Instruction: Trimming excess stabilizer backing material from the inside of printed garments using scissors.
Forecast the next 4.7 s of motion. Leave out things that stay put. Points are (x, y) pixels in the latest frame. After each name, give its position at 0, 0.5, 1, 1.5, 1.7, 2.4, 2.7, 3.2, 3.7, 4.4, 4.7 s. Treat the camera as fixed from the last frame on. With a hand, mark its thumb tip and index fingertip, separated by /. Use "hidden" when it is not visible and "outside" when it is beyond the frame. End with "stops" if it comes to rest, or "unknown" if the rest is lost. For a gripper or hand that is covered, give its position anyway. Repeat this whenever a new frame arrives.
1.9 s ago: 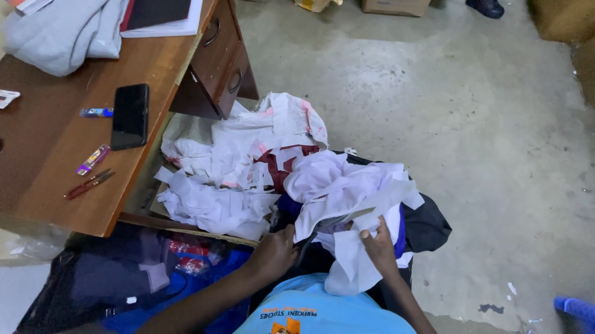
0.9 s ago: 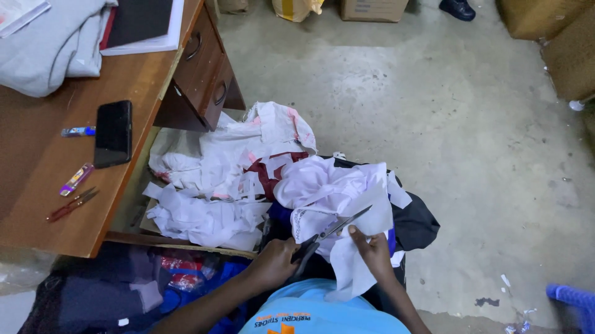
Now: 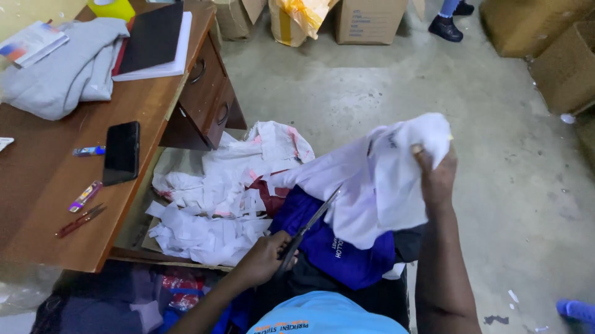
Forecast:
black-handled scissors: (305, 229) (320, 244) (343, 249) (339, 257) (341, 255) (341, 252) (338, 251) (328, 247) (327, 248) (320, 258) (321, 255)
white garment with orange logo: (363, 176) (321, 190) (335, 190) (340, 189) (337, 189) (335, 190) stops
large white stabilizer sheet: (402, 181) (383, 239) (395, 255) (401, 253) (398, 251) (387, 256) (383, 258) (378, 263) (365, 258) (356, 257) (357, 259)
left hand: (295, 261)/(293, 250) (314, 278)/(309, 265) (339, 270)/(338, 260) (321, 281)/(320, 276) (322, 279)/(323, 272) (325, 275)/(323, 267) (320, 272)/(319, 264) (296, 266)/(298, 255) (297, 274)/(295, 267) (299, 285)/(298, 284) (297, 281)/(293, 275)
right hand: (413, 151)/(410, 144) (386, 236)/(385, 226) (402, 249)/(393, 230) (410, 247)/(392, 219) (407, 248)/(386, 225) (394, 259)/(384, 228) (385, 272)/(380, 241) (435, 248)/(385, 234) (363, 257)/(361, 249) (344, 268)/(356, 274) (365, 252)/(362, 233)

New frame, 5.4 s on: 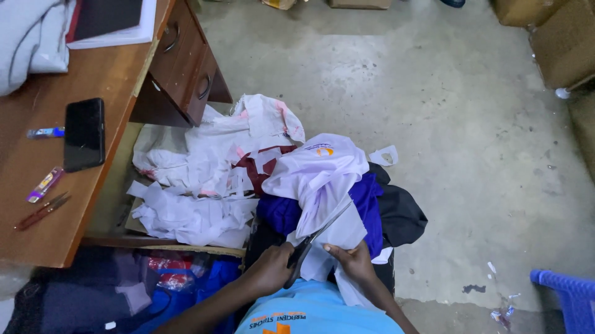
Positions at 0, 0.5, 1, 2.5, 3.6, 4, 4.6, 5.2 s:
black-handled scissors: (310, 241) (311, 234) (305, 215) (329, 189) (291, 164) (347, 219) (249, 159) (325, 188)
white garment with orange logo: (317, 173) (318, 171) (316, 171) (315, 195) (338, 196) (346, 199) (327, 204) (335, 194)
large white stabilizer sheet: (339, 243) (333, 246) (329, 259) hidden hidden hidden hidden hidden
left hand: (295, 268)/(294, 264) (300, 259)/(298, 257) (312, 248)/(306, 228) (312, 209)/(305, 181) (316, 209)/(312, 191) (346, 265)/(342, 258) (283, 187)/(277, 182) (349, 219)/(339, 203)
right hand: (325, 245)/(329, 232) (318, 250)/(322, 233) (338, 234)/(332, 224) (291, 264)/(302, 261) (327, 213)/(328, 224) (330, 201)/(335, 207) (321, 236)/(322, 232) (371, 194)/(368, 188)

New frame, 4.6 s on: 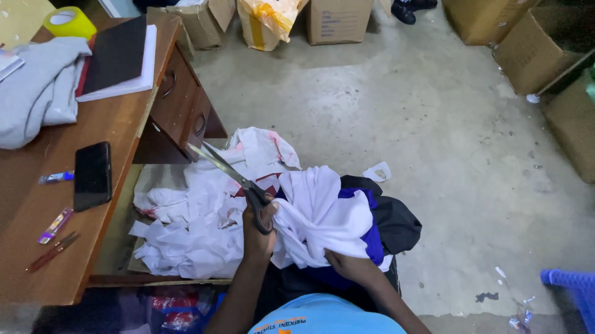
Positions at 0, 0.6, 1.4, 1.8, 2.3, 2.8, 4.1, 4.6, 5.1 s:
black-handled scissors: (245, 184) (317, 203) (304, 200) (319, 199) (317, 260) (298, 272) (305, 266) (307, 264) (308, 262)
white garment with orange logo: (321, 218) (327, 208) (336, 222) (343, 211) (329, 214) (325, 211) stops
white stabilizer strip: hidden hidden (340, 237) (335, 238) (364, 224) (351, 223) (346, 228) (341, 232) (339, 236)
left hand: (279, 207)/(273, 203) (342, 230)/(332, 216) (321, 220)/(309, 213) (333, 226)/(330, 218) (312, 287)/(309, 280) (285, 301)/(281, 297) (293, 295)/(288, 289) (297, 291)/(293, 281) (300, 286)/(296, 275)
right hand: (319, 249)/(318, 244) (359, 204)/(356, 198) (375, 216)/(377, 211) (326, 241)/(331, 217) (369, 209)/(364, 212) (356, 207)/(351, 208) (348, 224)/(346, 237) (340, 233)/(340, 245) (335, 241)/(338, 253)

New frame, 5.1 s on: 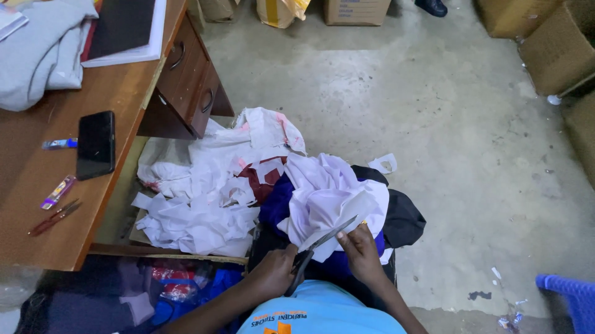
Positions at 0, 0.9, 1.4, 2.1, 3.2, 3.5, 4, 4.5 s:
black-handled scissors: (311, 250) (310, 243) (305, 240) (304, 247) (305, 246) (309, 243) (306, 248) (294, 252)
white stabilizer strip: (344, 227) (342, 245) (362, 239) (346, 242) (340, 240) (339, 241) (357, 254) (343, 250)
left hand: (301, 273)/(297, 262) (286, 267)/(288, 256) (263, 256)/(276, 246) (275, 277)/(277, 267) (290, 278)/(285, 269) (291, 275)/(288, 266) (264, 259)/(271, 250) (273, 279)/(273, 272)
right hand: (340, 233)/(342, 244) (347, 232)/(344, 223) (360, 217)/(354, 214) (349, 234)/(347, 235) (332, 252)/(338, 260) (333, 250)/(332, 242) (372, 215)/(339, 217) (353, 225)/(350, 220)

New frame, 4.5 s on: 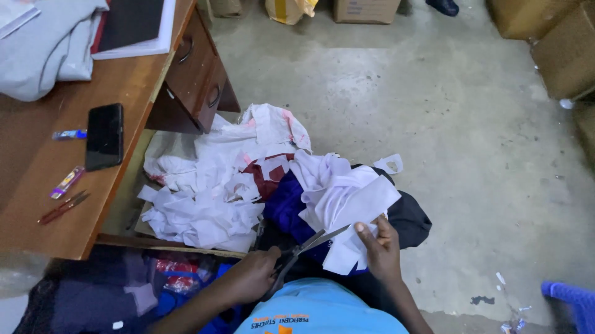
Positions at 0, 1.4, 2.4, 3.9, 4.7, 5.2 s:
black-handled scissors: (299, 250) (311, 245) (300, 245) (297, 253) (317, 194) (155, 261)
white garment with orange logo: (339, 192) (331, 193) (334, 194) (324, 197) (337, 199) (191, 229)
white stabilizer strip: (349, 249) (338, 248) (344, 267) (312, 256) (335, 271) (345, 267)
left hand: (278, 276)/(277, 268) (297, 273)/(290, 267) (267, 269)/(271, 259) (275, 282)/(273, 280) (309, 205)/(301, 200) (166, 281)/(174, 264)
right hand: (359, 224)/(357, 219) (328, 259)/(335, 265) (353, 239)/(353, 239) (317, 258)/(330, 264) (346, 254)/(350, 247) (348, 225)/(352, 221)

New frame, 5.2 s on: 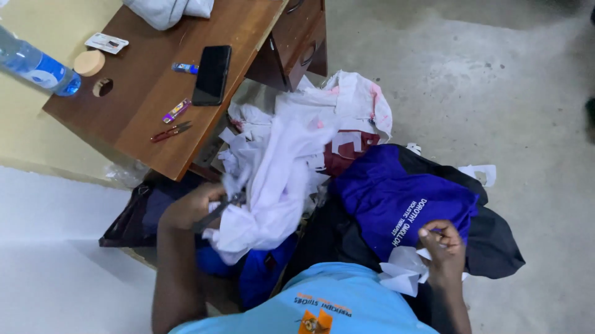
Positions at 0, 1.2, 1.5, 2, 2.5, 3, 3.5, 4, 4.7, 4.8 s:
black-handled scissors: (228, 201) (282, 169) (353, 177) (388, 188) (372, 166) (368, 151) (414, 174) (356, 143) (350, 170) (355, 179)
white garment with orange logo: (271, 186) (270, 224) stops
blue garment with white lettering: (402, 202) (414, 213) (426, 211) (438, 216) (447, 223) (475, 235) (440, 215) (422, 200) (427, 212) (430, 222)
left hand: (233, 222)/(243, 209) (281, 183)/(271, 177) (351, 185)/(353, 190) (397, 239)/(405, 226) (383, 210)/(392, 192) (373, 180)/(363, 168) (423, 206)/(405, 189) (385, 175)/(371, 166) (370, 178)/(376, 178) (371, 178)/(379, 179)
right hand: (422, 229)/(427, 226) (446, 227)/(469, 225) (421, 219)/(422, 211) (395, 225)/(389, 220) (394, 226)/(403, 233) (496, 227)/(491, 244) (486, 176)/(495, 188) (386, 220)/(385, 224) (445, 212)/(441, 209) (455, 216)/(444, 206)

